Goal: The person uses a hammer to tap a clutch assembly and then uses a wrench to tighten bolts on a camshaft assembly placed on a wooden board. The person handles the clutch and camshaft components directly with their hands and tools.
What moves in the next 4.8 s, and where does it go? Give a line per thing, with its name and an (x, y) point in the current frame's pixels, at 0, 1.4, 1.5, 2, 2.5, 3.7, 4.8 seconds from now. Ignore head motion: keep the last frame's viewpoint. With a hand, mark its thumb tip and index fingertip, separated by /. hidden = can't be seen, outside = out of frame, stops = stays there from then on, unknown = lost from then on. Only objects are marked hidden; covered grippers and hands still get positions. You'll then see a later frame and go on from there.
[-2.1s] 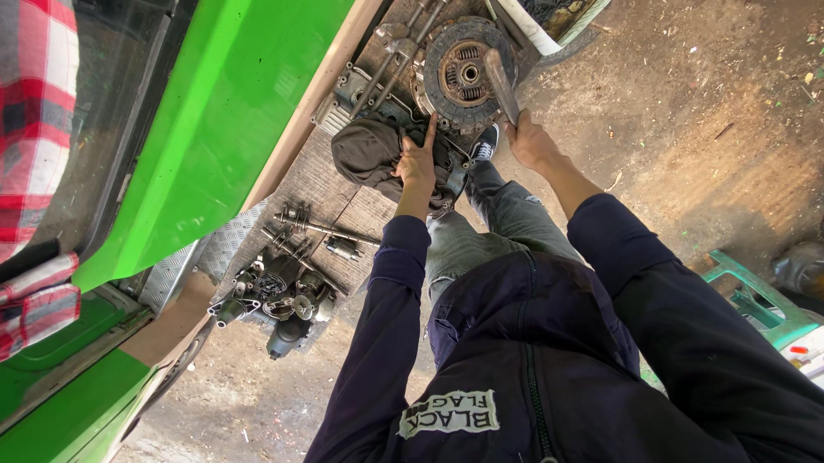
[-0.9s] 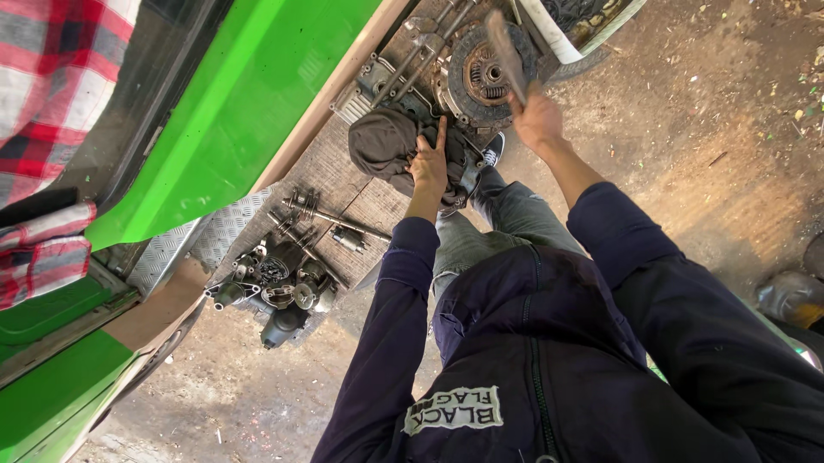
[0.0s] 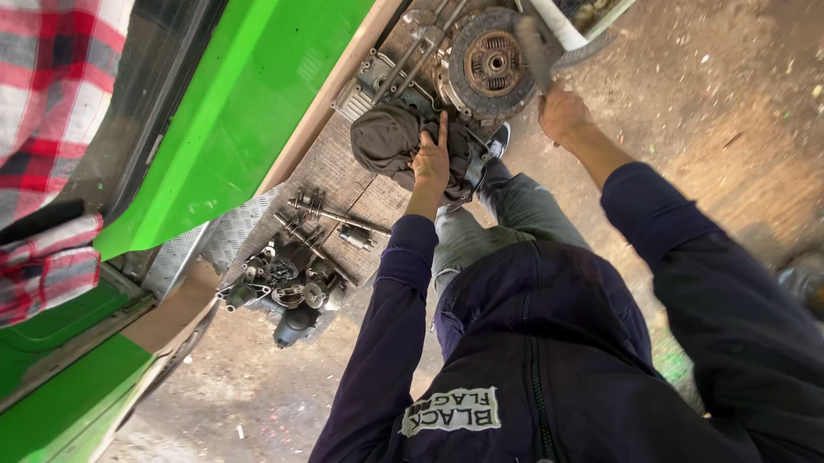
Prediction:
wooden-handled wire brush: (534, 57) (534, 62) (532, 94) (529, 100) (528, 104) (475, 95) (496, 126)
right hand: (540, 96)/(555, 91) (537, 93)/(550, 97) (529, 120)/(546, 118) (524, 131)/(542, 128) (524, 132)/(541, 132) (492, 123)/(510, 115) (505, 149)/(522, 144)

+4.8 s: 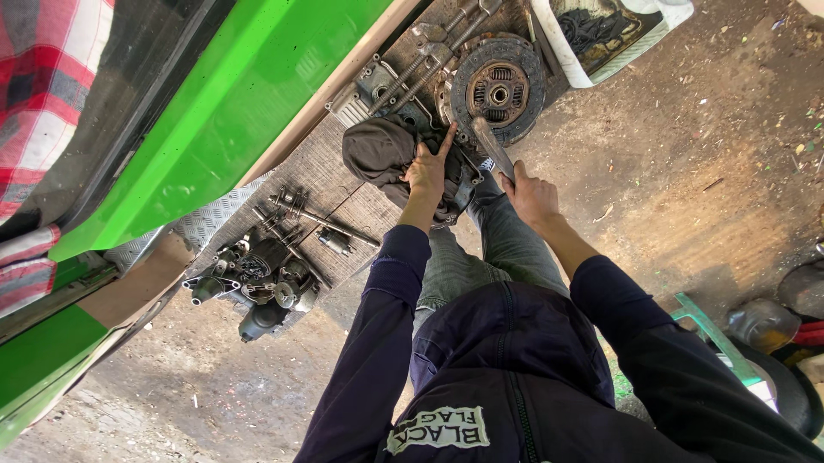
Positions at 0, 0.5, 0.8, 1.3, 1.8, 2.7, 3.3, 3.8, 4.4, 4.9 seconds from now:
wooden-handled wire brush: (494, 150) (467, 97) (469, 102) (524, 57) (506, 55) (549, 117) (514, 77) (521, 63) (479, 97) (513, 79)
right hand: (500, 175)/(518, 171) (472, 135)/(487, 136) (472, 137)/(489, 139) (536, 87)/(559, 80) (528, 79)/(546, 68) (548, 143)/(567, 137) (520, 104)/(543, 105) (525, 95)/(546, 106) (496, 119)/(519, 111) (513, 105)/(535, 110)

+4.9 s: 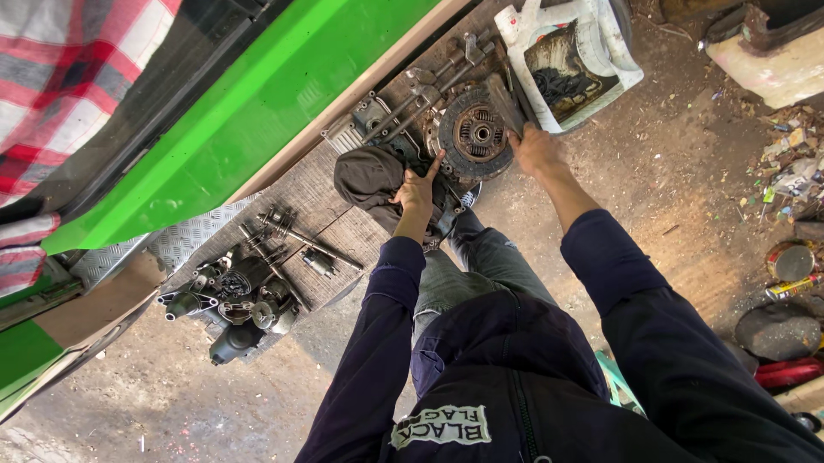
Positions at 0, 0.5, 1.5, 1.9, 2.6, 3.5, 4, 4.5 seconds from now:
wooden-handled wire brush: (506, 108) (486, 118) (527, 167) (556, 148) (508, 71) (532, 105) stops
dark brown rag: (375, 181) (374, 180) (380, 183) (388, 174) (397, 187) (381, 244) (409, 232) (430, 193)
left hand: (418, 197)/(437, 150) (420, 194)/(440, 148) (424, 199)/(439, 151) (416, 196)/(433, 166) (418, 217)/(416, 188) (330, 215)/(318, 209) (389, 197)/(372, 178) (476, 221)/(466, 197)
right hand: (504, 133)/(522, 140) (493, 145)/(513, 148) (526, 190)/(538, 198) (553, 179)/(567, 179) (525, 108)/(524, 84) (387, 218)/(379, 206) (436, 202)/(409, 161) (521, 155)/(534, 136)

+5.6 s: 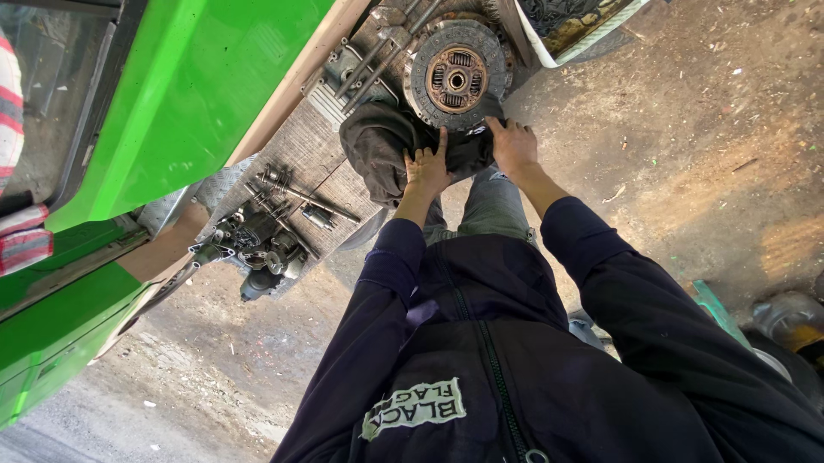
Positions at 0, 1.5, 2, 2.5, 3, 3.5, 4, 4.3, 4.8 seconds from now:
left hand: (454, 178)/(441, 127) (446, 193)/(430, 146) (446, 195)/(429, 148) (444, 194)/(425, 147) (442, 194)/(424, 148) (442, 179)/(424, 148) (434, 138)/(413, 98) (426, 170)/(422, 140) (428, 175)/(419, 150)
right hand: (499, 137)/(490, 117) (469, 154)/(474, 128) (449, 156)/(451, 131) (451, 150)/(450, 124) (444, 140)/(446, 109) (444, 148)/(436, 116) (449, 61)/(442, 45) (423, 115)/(419, 107) (448, 123)/(435, 110)

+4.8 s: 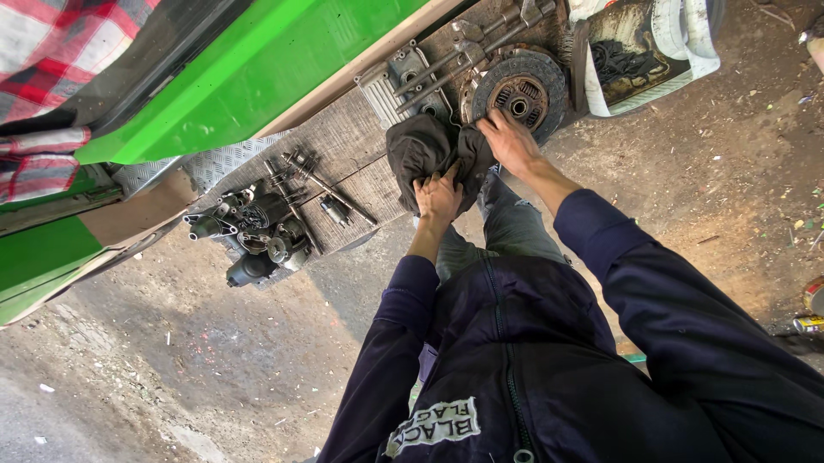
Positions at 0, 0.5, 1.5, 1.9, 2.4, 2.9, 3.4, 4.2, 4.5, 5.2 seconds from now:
dark brown rag: (434, 154) (425, 143) (421, 151) (415, 162) (426, 172) (422, 159) (418, 165) (414, 166) (409, 168) (420, 157)
left hand: (462, 185)/(457, 160) (463, 144)/(453, 109) (464, 152)/(446, 138) (460, 191)/(447, 172) (498, 179)/(486, 145) (482, 140)/(475, 123) (474, 146)/(468, 130) (482, 166)/(473, 143) (478, 155)/(464, 142) (476, 183)/(461, 163)
right hand: (492, 139)/(482, 125) (508, 81)/(483, 56) (476, 70)/(489, 45) (471, 150)/(455, 138) (554, 130)/(559, 127) (517, 73)/(511, 53) (538, 124)/(543, 117) (537, 147)/(537, 141) (509, 73)/(511, 61) (516, 160)/(516, 150)

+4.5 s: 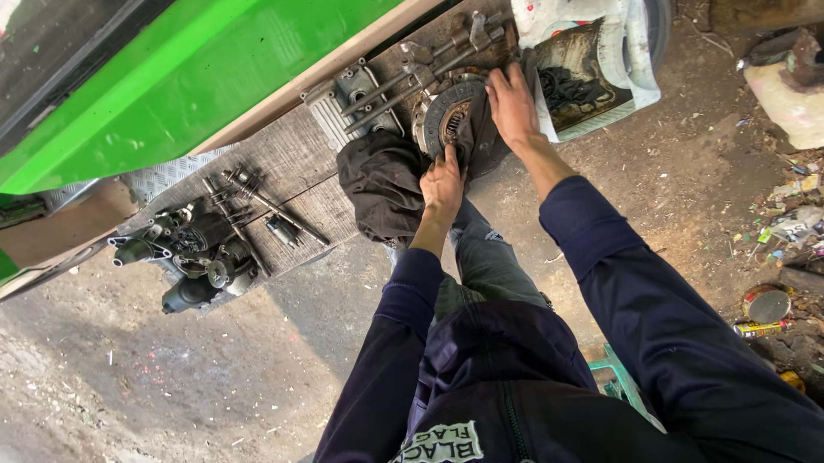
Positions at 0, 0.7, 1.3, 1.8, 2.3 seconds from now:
dark brown rag: (393, 180) (404, 169) (406, 166) (414, 174) (419, 105)
left hand: (461, 167)/(447, 153) (459, 195)/(445, 174) (447, 181)/(426, 167) (408, 179)/(390, 164) (422, 141)/(407, 121)
right hand: (493, 88)/(495, 76) (500, 173)/(500, 163) (478, 157)/(470, 139) (460, 208)/(467, 178) (436, 170)/(470, 125)

